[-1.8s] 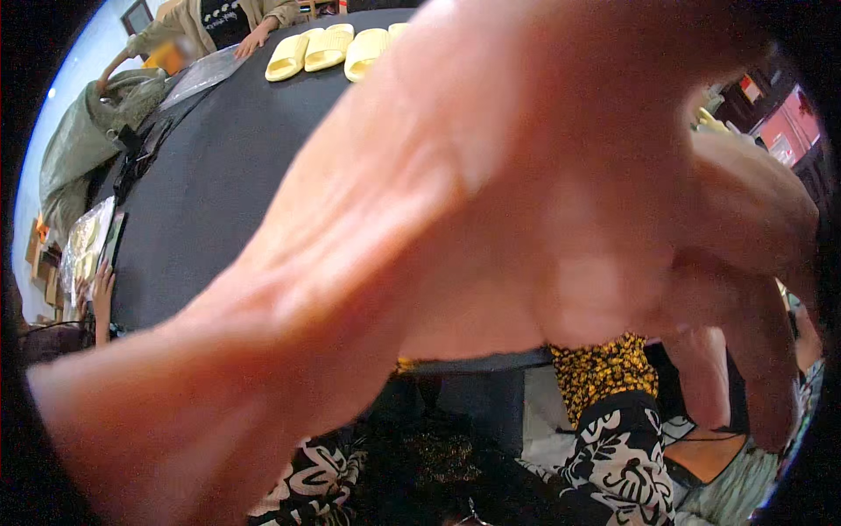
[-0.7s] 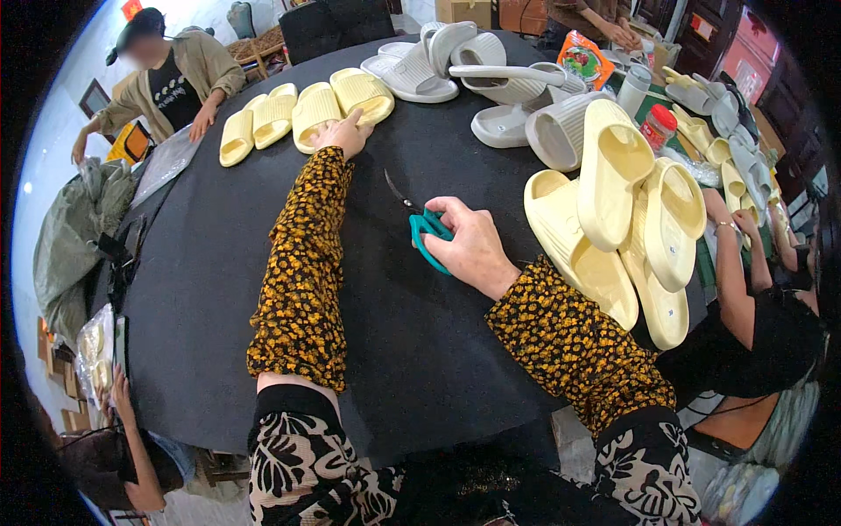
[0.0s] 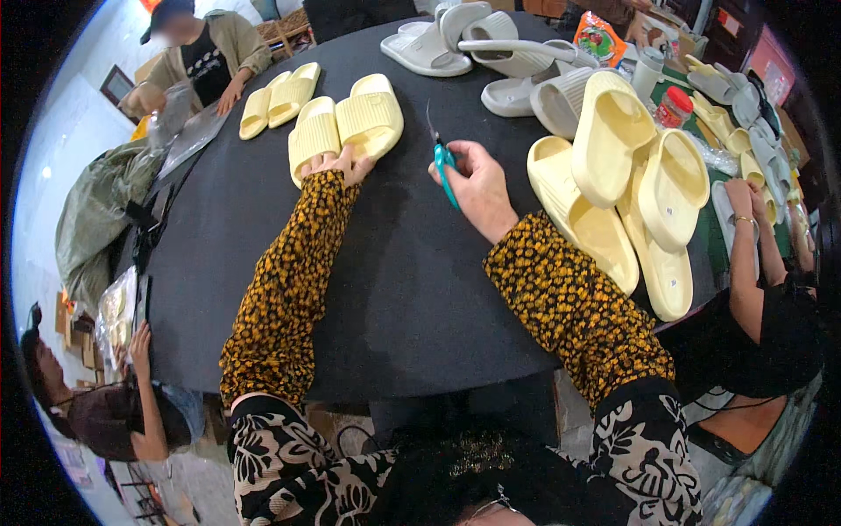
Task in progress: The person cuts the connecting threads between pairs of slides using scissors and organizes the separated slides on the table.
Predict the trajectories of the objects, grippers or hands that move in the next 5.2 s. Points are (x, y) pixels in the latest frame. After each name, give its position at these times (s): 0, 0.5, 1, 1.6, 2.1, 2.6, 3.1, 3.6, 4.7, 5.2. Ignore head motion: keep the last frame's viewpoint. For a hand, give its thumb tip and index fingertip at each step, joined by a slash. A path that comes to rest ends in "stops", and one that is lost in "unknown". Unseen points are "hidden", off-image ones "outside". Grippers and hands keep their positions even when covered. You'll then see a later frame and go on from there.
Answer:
teal-handled scissors: (442, 158) (447, 151) (450, 147) (436, 155) (435, 141) (422, 162) (416, 175) (408, 206) (393, 204) (394, 197)
pair of yellow slides: (346, 129) (369, 173) (372, 174) (380, 206) (306, 173) (330, 160) (341, 183) (305, 167) (314, 157) (314, 157)
left hand: (373, 159)/(347, 151) (357, 185)/(339, 165) (381, 134)/(361, 139) (386, 167)/(380, 142) (279, 161)/(283, 147) (330, 160)/(303, 141) (334, 172)/(332, 156) (285, 152)/(282, 141) (291, 149)/(289, 131) (292, 149)/(289, 130)
right hand: (435, 166)/(450, 150) (438, 161)/(453, 145) (440, 155)/(456, 141) (432, 162)/(445, 148) (420, 150)/(426, 136) (403, 178)/(418, 159) (401, 194)/(416, 172) (410, 222)/(408, 196) (396, 227)/(397, 190) (396, 220)/(398, 187)

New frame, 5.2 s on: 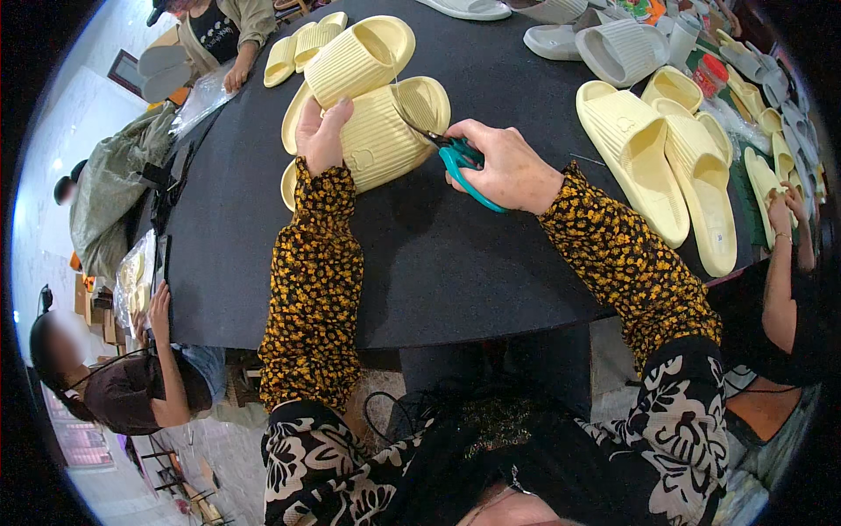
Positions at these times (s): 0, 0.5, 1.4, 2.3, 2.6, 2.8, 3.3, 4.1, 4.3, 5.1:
teal-handled scissors: (452, 151) (456, 151) (468, 127) (467, 122) (469, 115) (474, 108) (480, 106) (499, 114) (497, 137) (505, 106)
pair of yellow slides: (365, 108) (369, 108) (375, 106) (383, 103) (383, 103) (382, 105) (389, 106) (377, 98) (447, 67) (684, 135)
left hand: (343, 98)/(338, 81) (346, 101)/(339, 79) (358, 107)/(348, 82) (379, 108)/(373, 78) (380, 108)/(372, 80) (372, 106)/(361, 81) (370, 109)/(360, 82) (358, 104)/(350, 73) (420, 72)/(404, 29) (674, 98)/(663, 75)
right hand: (454, 174)/(455, 141) (456, 169)/(456, 140) (462, 141)/(467, 113) (461, 140)/(468, 102) (459, 135)/(468, 97) (462, 125)/(473, 92) (465, 123)/(477, 93) (481, 101)/(480, 116) (481, 108)/(474, 118) (490, 112)/(484, 125)

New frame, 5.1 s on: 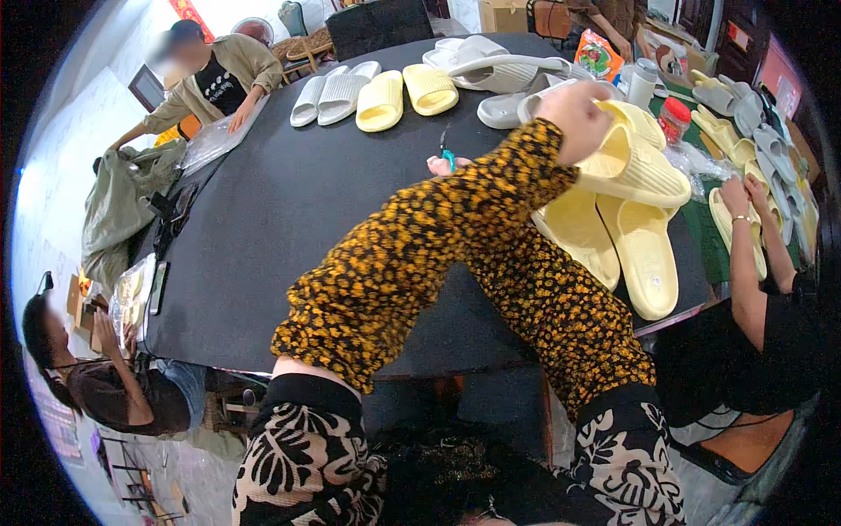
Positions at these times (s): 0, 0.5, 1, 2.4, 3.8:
teal-handled scissors: (448, 156) (464, 166) (456, 164) (460, 162) (424, 167)
pair of yellow slides: (628, 158) (603, 154) stops
pair of yellow slides: (405, 95) (406, 95) (403, 95) (376, 204) (346, 210)
left hand: (606, 119)/(596, 99) (403, 130)/(397, 125) (429, 109)/(401, 95) (340, 189)/(333, 178) (339, 183)/(346, 183)
right hand: (432, 162)/(431, 176) (451, 152)/(448, 165) (443, 155)/(441, 167) (446, 151)/(447, 161) (406, 169)/(412, 165)

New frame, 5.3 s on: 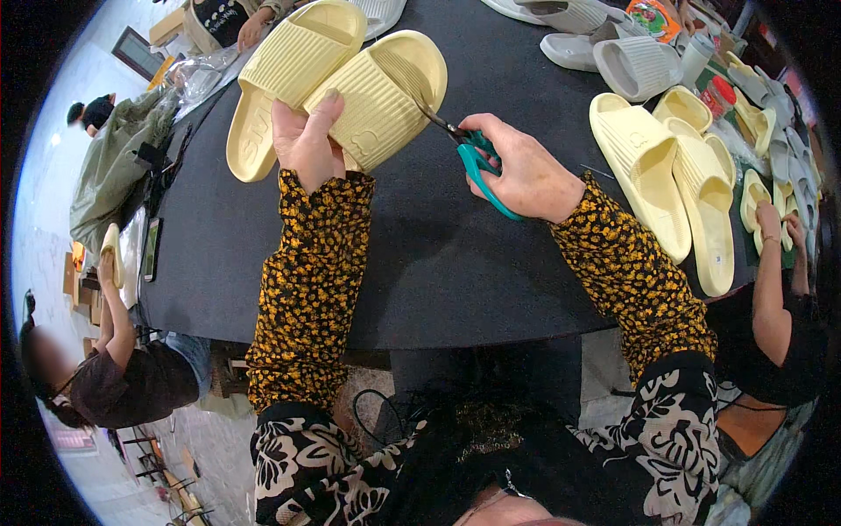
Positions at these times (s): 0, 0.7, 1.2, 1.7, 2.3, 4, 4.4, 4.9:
teal-handled scissors: (469, 147) (472, 145) (482, 119) (480, 117) (489, 114) (472, 103) (494, 130) (502, 132)
pair of yellow slides: (335, 89) (358, 87) (381, 95) (387, 97) (388, 99) (656, 109) (643, 111) (643, 111)
left hand: (335, 94)/(308, 68) (364, 101)/(336, 63) (396, 114)/(369, 67) (411, 130)/(393, 76) (415, 137)/(398, 78) (660, 92)/(638, 57) (294, 92)/(278, 79) (254, 138)/(241, 126)
right hand: (471, 173)/(466, 131) (466, 166)/(469, 128) (476, 139)/(483, 98) (480, 137)/(486, 96) (481, 131)/(488, 90) (477, 134)/(476, 109) (500, 142)/(502, 115) (509, 144)/(508, 116)

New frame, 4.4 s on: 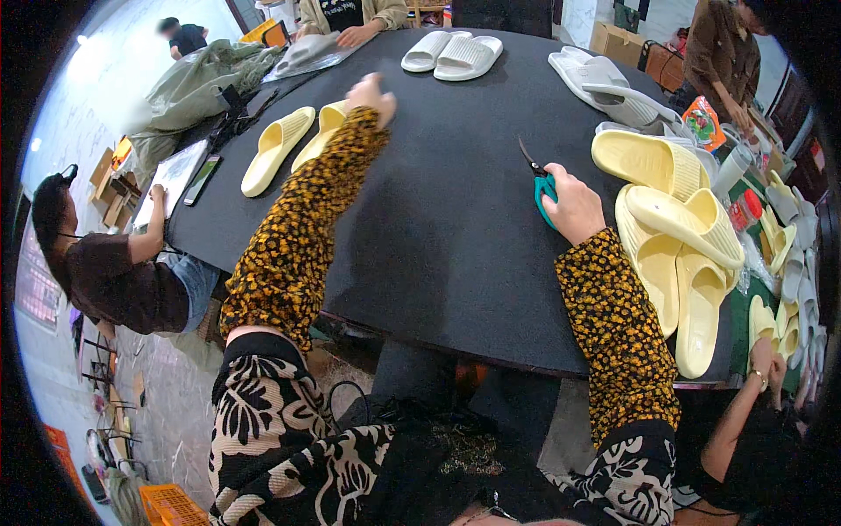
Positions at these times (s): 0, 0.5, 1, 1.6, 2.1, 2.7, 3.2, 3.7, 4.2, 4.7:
pair of yellow slides: (297, 142) (313, 136) (310, 136) (440, 170) (488, 223) (482, 215) (439, 166) (440, 163) (447, 164) (452, 173)
left hand: (386, 94)/(376, 77) (335, 121)/(327, 106) (300, 124)/(278, 121) (423, 160)/(422, 158) (483, 206)/(468, 199) (480, 209)/(472, 199) (431, 161)/(429, 150) (424, 159)/(428, 145) (426, 160)/(431, 148) (437, 169)/(438, 158)
right hand: (543, 193)/(552, 170) (550, 197)/(556, 172) (556, 196)/(562, 173) (548, 187)/(560, 167) (549, 192)/(557, 174) (550, 188)/(559, 170) (524, 191)/(545, 161) (529, 217)/(540, 190) (530, 213)/(539, 188) (533, 205)/(543, 184)

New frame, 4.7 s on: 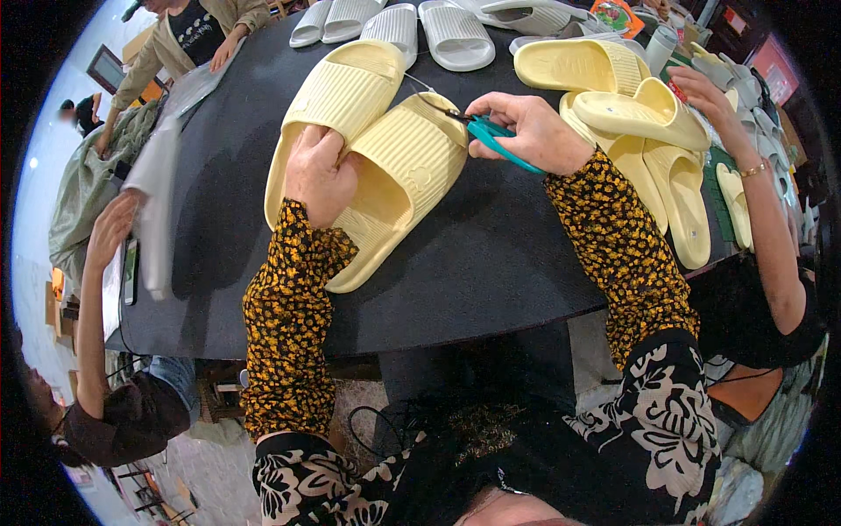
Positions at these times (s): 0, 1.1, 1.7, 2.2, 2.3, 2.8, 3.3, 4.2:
teal-handled scissors: (481, 128) (485, 109) (500, 91) (488, 97) (485, 101) (485, 105) (483, 109) (478, 114)
pair of yellow slides: (368, 154) (392, 164) (398, 169) (395, 172) (397, 175) (399, 181) stops
left hand: (347, 153)/(343, 141) (382, 175)/(391, 155) (396, 171)/(397, 156) (374, 168)/(376, 154) (377, 168)/(377, 156) (383, 166)/(369, 154) (351, 143)/(339, 169) (372, 151)/(372, 148)
right hand: (471, 151)/(472, 123) (474, 132)/(469, 99) (480, 107)/(486, 83) (473, 112)/(479, 92) (471, 116)/(477, 94) (472, 118)/(480, 94) (473, 122)/(479, 97) (471, 128)/(476, 101)

